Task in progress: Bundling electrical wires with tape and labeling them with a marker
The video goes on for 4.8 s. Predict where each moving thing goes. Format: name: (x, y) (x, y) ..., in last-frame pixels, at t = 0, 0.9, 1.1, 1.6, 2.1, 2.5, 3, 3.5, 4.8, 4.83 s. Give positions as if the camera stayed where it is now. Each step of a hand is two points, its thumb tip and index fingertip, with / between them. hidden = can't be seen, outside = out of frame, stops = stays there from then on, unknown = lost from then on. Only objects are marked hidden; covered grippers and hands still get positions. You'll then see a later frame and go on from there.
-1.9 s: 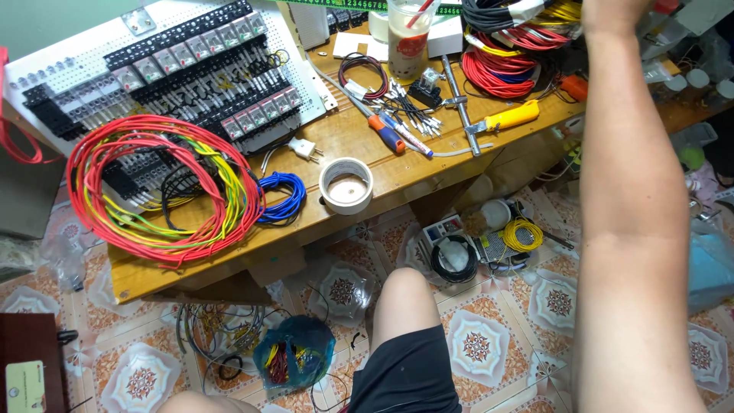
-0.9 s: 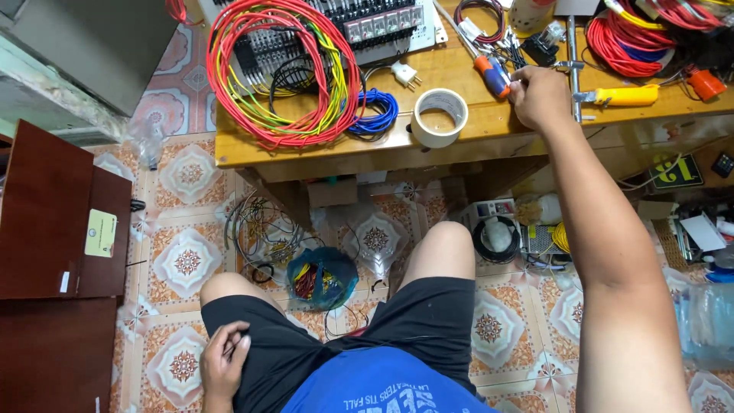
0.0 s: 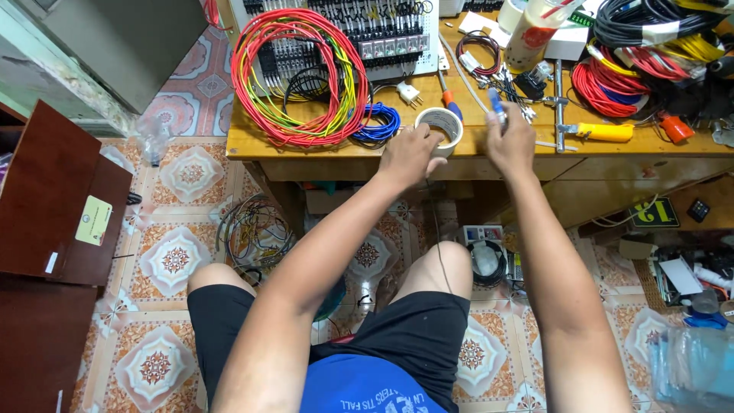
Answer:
roll of cream masking tape: (438, 130) (437, 121) (440, 116) (440, 121) (440, 116) (452, 134) (430, 118) stops
white and blue marker: (498, 109) (485, 109) (470, 132) (470, 142) (466, 135) (476, 108) (485, 82) (482, 117) (490, 119) (488, 116)
thin black wire: (440, 252) (432, 249) (435, 249) (433, 247) (436, 237) (440, 233) (443, 234) (444, 232) (439, 226) (439, 226)
translucent blue marker cap: (494, 99) (482, 104) (471, 119) (470, 133) (464, 126) (467, 102) (484, 77) (476, 113) (477, 89) (477, 89)
left hand: (438, 163)/(437, 141) (434, 150)/(435, 145) (437, 148)/(437, 138) (427, 148)/(431, 144) (437, 148)/(430, 140) (429, 130)/(424, 103) (433, 136)/(421, 137) (430, 133)/(423, 135) (425, 137)/(421, 133) (425, 137)/(421, 133)
right hand: (490, 115)/(495, 109) (469, 109)/(463, 134) (444, 135)/(454, 126) (447, 140)/(452, 128) (443, 139)/(449, 125) (466, 127)/(462, 121) (487, 85)/(474, 91) (480, 121)/(482, 125) (468, 118)/(467, 108) (466, 119)/(465, 108)

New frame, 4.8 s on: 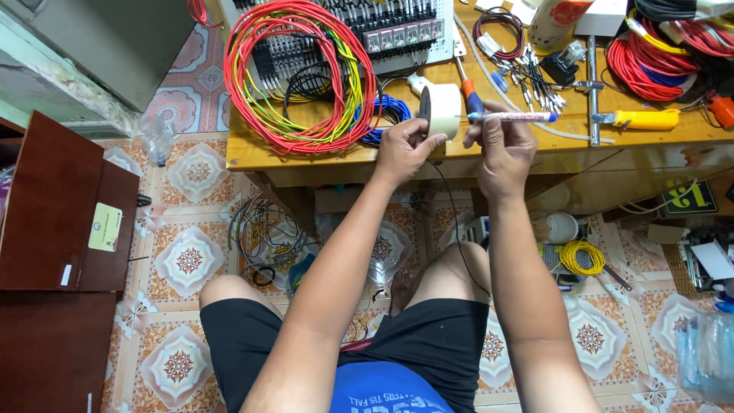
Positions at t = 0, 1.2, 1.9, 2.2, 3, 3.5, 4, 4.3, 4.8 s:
white and blue marker: (514, 116) (483, 128) (490, 130) (488, 128) (492, 130) (496, 130) (570, 93) (562, 78) (524, 8)
right hand: (488, 117)/(485, 104) (454, 116)/(462, 115) (463, 116)/(470, 117) (463, 114)/(470, 115) (466, 115)/(473, 117) (469, 116)/(475, 118) (559, 76)/(562, 80) (553, 65)/(553, 70) (510, 19)/(524, 6)

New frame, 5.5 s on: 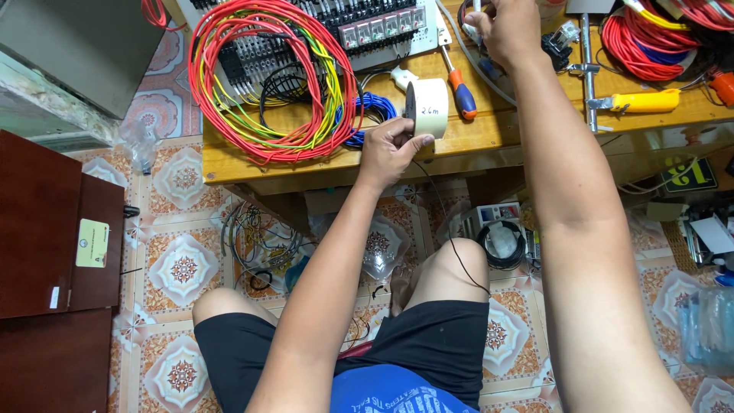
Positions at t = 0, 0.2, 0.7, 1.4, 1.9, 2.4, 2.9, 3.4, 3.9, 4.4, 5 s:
roll of cream masking tape: (428, 108) (427, 107) (429, 108) (430, 107) (429, 107) (428, 108) (429, 109) (431, 109) (431, 108) (432, 107) (458, 102)
white and blue marker: (477, 11) (474, 15) (490, 14) (553, 59) (548, 60) (549, 65) (545, 75) (514, 85) (503, 86) stops
translucent blue marker cap: (489, 69) (494, 71) (508, 77) (529, 86) (527, 86) (527, 87) (519, 87) (503, 69) (493, 71) stops
right hand: (468, 15)/(482, 17) (468, 22)/(477, 23) (487, 30)/(494, 17) (546, 52)/(558, 54) (540, 56)/(553, 56) (542, 61)/(548, 59) (538, 70)/(540, 72) (511, 90)/(518, 81) (475, 108)/(472, 92) (451, 127)/(445, 99) (473, 120)/(458, 109)

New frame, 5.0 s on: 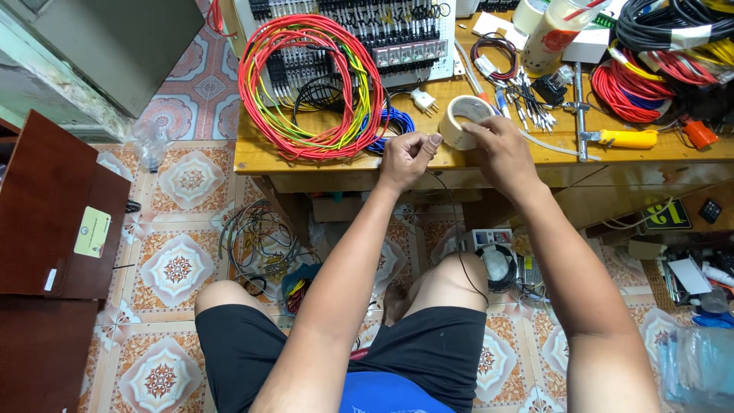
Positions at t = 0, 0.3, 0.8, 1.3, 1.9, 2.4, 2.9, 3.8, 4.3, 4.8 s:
thin black wire: (456, 235) (459, 237) (439, 244) (403, 233) (387, 285) (367, 312) (364, 302) (357, 215) (365, 233) (358, 224)
left hand: (442, 137)/(437, 153) (435, 135)/(435, 157) (411, 264)/(419, 279) (275, 278)/(294, 272) (361, 290)/(390, 291) (361, 293)/(389, 304) (360, 286)/(358, 320) (296, 231)/(314, 240) (311, 225)/(326, 238) (295, 214)/(310, 226)
right hand: (478, 138)/(466, 128) (453, 172)/(448, 157) (458, 232)/(459, 227) (540, 226)/(543, 229) (393, 327)/(397, 325) (369, 327)/(372, 323) (367, 317)/(368, 296) (522, 216)/(522, 210) (580, 239)/(587, 241) (635, 262)/(644, 263)

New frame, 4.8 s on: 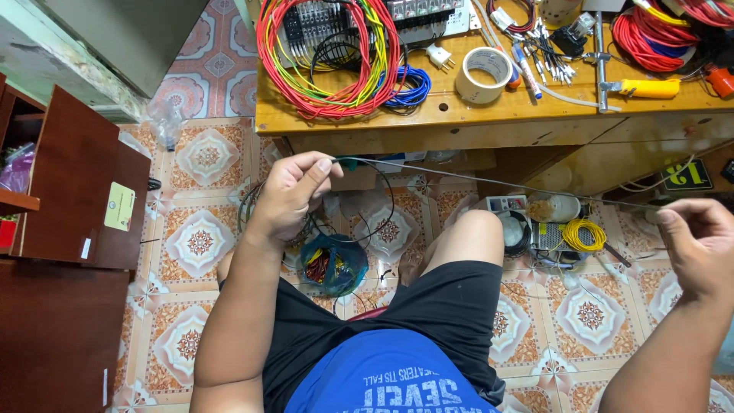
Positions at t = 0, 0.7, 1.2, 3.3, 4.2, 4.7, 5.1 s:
thin black wire: (384, 178) (414, 174) (417, 213) (373, 209) (408, 236) (414, 238) (419, 228)
left hand: (328, 163)/(341, 176) (370, 157)/(386, 162) (396, 187)/(410, 201) (336, 174)/(348, 190) (402, 205)/(409, 226) (390, 191)/(396, 214) (393, 192)/(397, 213)
right hand: (660, 209)/(670, 209) (431, 254)/(437, 259) (426, 181)/(435, 181) (668, 199)/(671, 190) (423, 241)/(436, 242) (430, 238)/(426, 233) (465, 197)/(466, 210)

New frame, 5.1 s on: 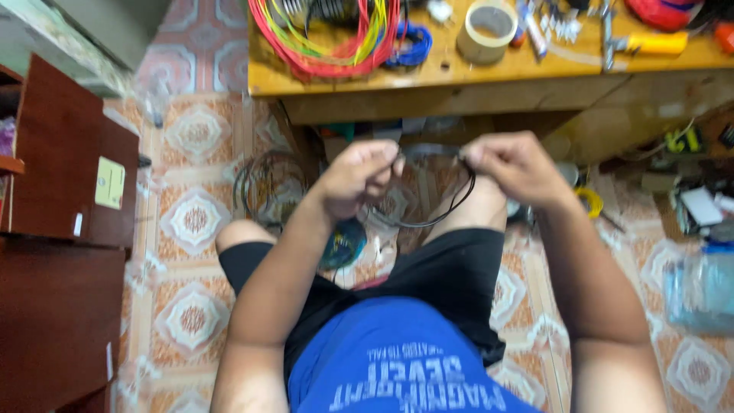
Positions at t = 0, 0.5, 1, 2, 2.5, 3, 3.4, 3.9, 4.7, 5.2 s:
thin black wire: (422, 187) (422, 184) (431, 169) (424, 175) (357, 160) (376, 143) (362, 142) (417, 153) (386, 156) (375, 156)
left hand: (395, 149)/(400, 171) (390, 139)/(393, 164) (390, 145)/(397, 166) (386, 162)/(404, 174) (300, 146)/(321, 143) (346, 139)/(366, 142) (322, 141)/(340, 144) (392, 162)/(410, 173) (345, 136)/(352, 148) (327, 131)/(333, 143)
right hand: (469, 154)/(470, 168) (499, 120)/(476, 127) (466, 142)/(460, 156) (451, 135)/(449, 152) (552, 110)/(552, 108) (449, 207)/(446, 201) (466, 184)/(462, 197) (422, 196)/(433, 196) (559, 72)/(565, 73) (602, 123)/(609, 127)

